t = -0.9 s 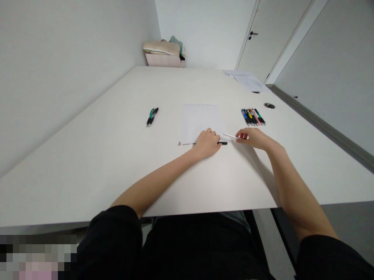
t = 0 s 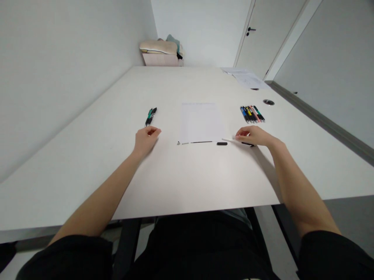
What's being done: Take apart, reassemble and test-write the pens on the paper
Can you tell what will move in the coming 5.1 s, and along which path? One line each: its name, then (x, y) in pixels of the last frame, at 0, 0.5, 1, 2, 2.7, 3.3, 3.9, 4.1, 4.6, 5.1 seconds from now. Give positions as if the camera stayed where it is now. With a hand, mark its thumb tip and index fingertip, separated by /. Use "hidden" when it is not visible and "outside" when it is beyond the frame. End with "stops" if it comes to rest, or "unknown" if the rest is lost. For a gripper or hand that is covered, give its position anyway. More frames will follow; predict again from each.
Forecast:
white pen barrel with black clip: (237, 142) (238, 145) (238, 145) (238, 145) (237, 139) (233, 132) (228, 135) (225, 137) (223, 137) (228, 133)
black pen grip sleeve: (222, 144) (222, 144) (222, 144) (222, 144) (222, 144) (207, 134) (208, 137) (211, 137) (214, 137) (219, 132)
left hand: (159, 131)/(159, 133) (159, 132)/(158, 134) (160, 132)/(159, 134) (161, 133)/(160, 135) (216, 143)/(215, 141) (205, 137)/(206, 135) (204, 140)/(206, 137) (208, 140)/(210, 138) (205, 143)/(205, 133) (196, 141)/(197, 143)
right hand: (236, 138)/(237, 138) (248, 125)/(253, 126) (248, 124)/(254, 126) (239, 134)/(243, 135) (235, 140)/(238, 139) (234, 136)/(234, 134) (230, 138)/(228, 136) (226, 139)/(224, 138) (224, 139)/(222, 137) (228, 135)/(227, 133)

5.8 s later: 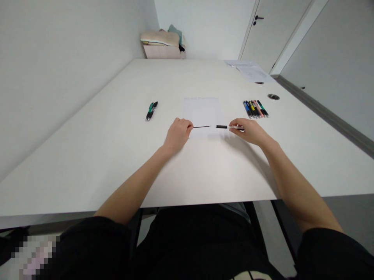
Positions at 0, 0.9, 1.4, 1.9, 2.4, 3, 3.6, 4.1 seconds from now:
white pen barrel with black clip: (230, 128) (222, 132) (220, 134) (221, 134) (219, 135) (223, 132) (224, 132) (219, 134)
black pen grip sleeve: (221, 127) (213, 133) (212, 134) (212, 134) (211, 135) (215, 132) (216, 131) (211, 134)
thin ink refill: (200, 127) (201, 132) (202, 134) (202, 135) (201, 135) (205, 131) (206, 130) (200, 135)
small pen spring: (185, 138) (185, 138) (185, 138) (185, 138) (185, 138) (185, 138) (186, 138) (194, 135)
left hand: (191, 127)/(192, 129) (204, 135)/(204, 128) (201, 134)/(200, 135) (202, 134)/(201, 136) (201, 135)/(202, 137) (184, 134)/(184, 135) (182, 139)/(183, 140) (191, 136)/(190, 137)
right hand: (230, 130)/(230, 128) (222, 135)/(221, 133) (222, 136)/(220, 134) (221, 137)/(219, 135) (220, 137)/(218, 135) (223, 135)/(222, 132) (224, 134)/(223, 132) (221, 137)/(219, 135)

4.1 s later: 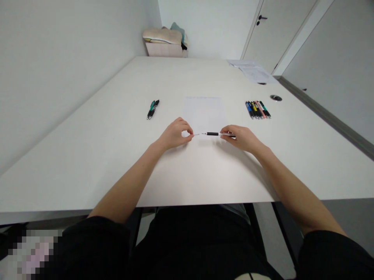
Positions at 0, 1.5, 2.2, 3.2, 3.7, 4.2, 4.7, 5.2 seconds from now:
small pen spring: (196, 135) (202, 134) (201, 136) (208, 129) (205, 129) hidden hidden hidden
metal pen tip cone: hidden hidden hidden (180, 136) (199, 130) (203, 131) stops
left hand: (193, 135)/(191, 137) (203, 134)/(201, 134) (201, 137)/(200, 136) (180, 137)/(180, 137) (200, 133)/(198, 131) (203, 134)/(202, 131) (205, 134)/(203, 132) (205, 135)/(204, 133)

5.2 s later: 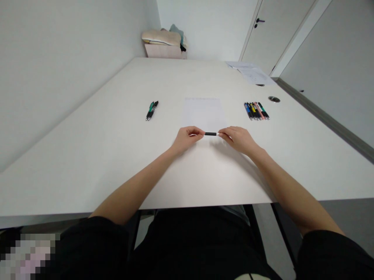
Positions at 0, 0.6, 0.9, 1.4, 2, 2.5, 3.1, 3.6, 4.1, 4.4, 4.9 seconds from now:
white pen barrel with black clip: (219, 134) (219, 134) (220, 132) (219, 134) (219, 134) (219, 134) (219, 134) (221, 123) (226, 121) (229, 122) (234, 122)
black pen grip sleeve: (210, 134) (210, 133) (211, 132) (211, 133) (210, 134) (210, 134) (209, 134) (208, 128) (214, 127) (218, 127) (224, 126)
metal pen tip cone: (203, 134) (202, 132) (202, 132) (203, 132) (202, 134) (203, 134) (202, 134) (202, 131) (208, 130) (211, 130) (217, 129)
left hand: (205, 136)/(204, 134) (203, 135)/(203, 128) (201, 128)/(200, 135) (204, 135)/(203, 134) (204, 131)/(201, 140) (204, 135)/(203, 136) (204, 135)/(203, 139) (205, 131)/(203, 135) (211, 129)/(210, 134) (212, 128)/(213, 133) (205, 127)/(215, 130)
right hand: (219, 135)/(218, 134) (219, 135)/(218, 134) (220, 135)/(219, 133) (219, 135)/(219, 134) (219, 136)/(219, 135) (218, 135)/(218, 134) (218, 136)/(218, 134) (243, 117)/(238, 107) (253, 106)/(234, 109) (257, 107)/(241, 119) (260, 106)/(248, 121)

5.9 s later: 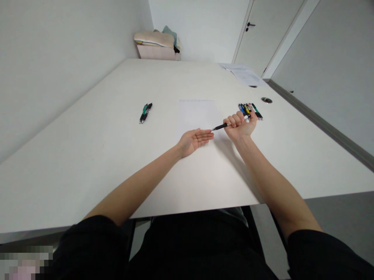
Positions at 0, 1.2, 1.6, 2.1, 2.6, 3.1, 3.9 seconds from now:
white pen barrel with black clip: (230, 123) (230, 123) (230, 123) (230, 123) (224, 120) (234, 123) (227, 114)
black pen grip sleeve: (220, 127) (220, 127) (220, 127) (221, 127) (213, 127) (218, 127) (218, 115)
white sheet of paper: (198, 118) (198, 118) (198, 118) (198, 118) (198, 118) (197, 119) (202, 137)
left hand: (200, 129)/(210, 132) (200, 129)/(210, 132) (200, 129)/(210, 132) (200, 129)/(211, 132) (209, 131)/(209, 135) (191, 124)/(190, 120) (191, 150)/(190, 139)
right hand: (256, 108)/(244, 123) (254, 108)/(244, 123) (260, 106)/(244, 122) (260, 105)/(244, 122) (231, 106)/(229, 119) (216, 118)/(216, 124) (211, 117)/(214, 115)

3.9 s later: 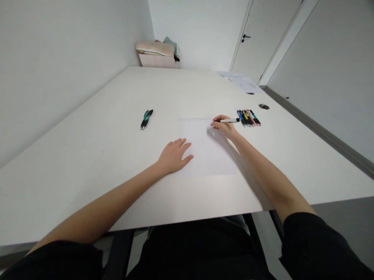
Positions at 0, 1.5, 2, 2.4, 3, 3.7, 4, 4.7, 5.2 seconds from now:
white pen barrel with black clip: (226, 121) (218, 108) (218, 108) (219, 107) (218, 107) (218, 107) (218, 107) (224, 107) (242, 118)
black pen grip sleeve: (217, 121) (212, 114) (212, 114) (212, 113) (212, 113) (212, 113) (212, 113) (221, 116) (228, 119)
metal pen tip cone: hidden hidden hidden hidden hidden hidden hidden (209, 115) (223, 119)
white sheet of paper: (203, 143) (202, 143) (202, 143) (202, 143) (202, 143) (202, 143) (202, 143) (202, 144) (196, 128)
left hand: (192, 156)/(190, 145) (192, 156)/(190, 145) (192, 156)/(190, 145) (192, 156)/(190, 145) (192, 156)/(190, 145) (192, 156)/(190, 145) (192, 156)/(190, 145) (192, 165)/(196, 158) (188, 144)/(191, 138)
right hand: (211, 124)/(214, 121) (206, 116)/(208, 118) (207, 116)/(208, 117) (207, 116)/(208, 117) (207, 116)/(208, 117) (207, 116)/(208, 116) (208, 117)/(209, 116) (210, 113)/(214, 113) (225, 116)/(230, 119)

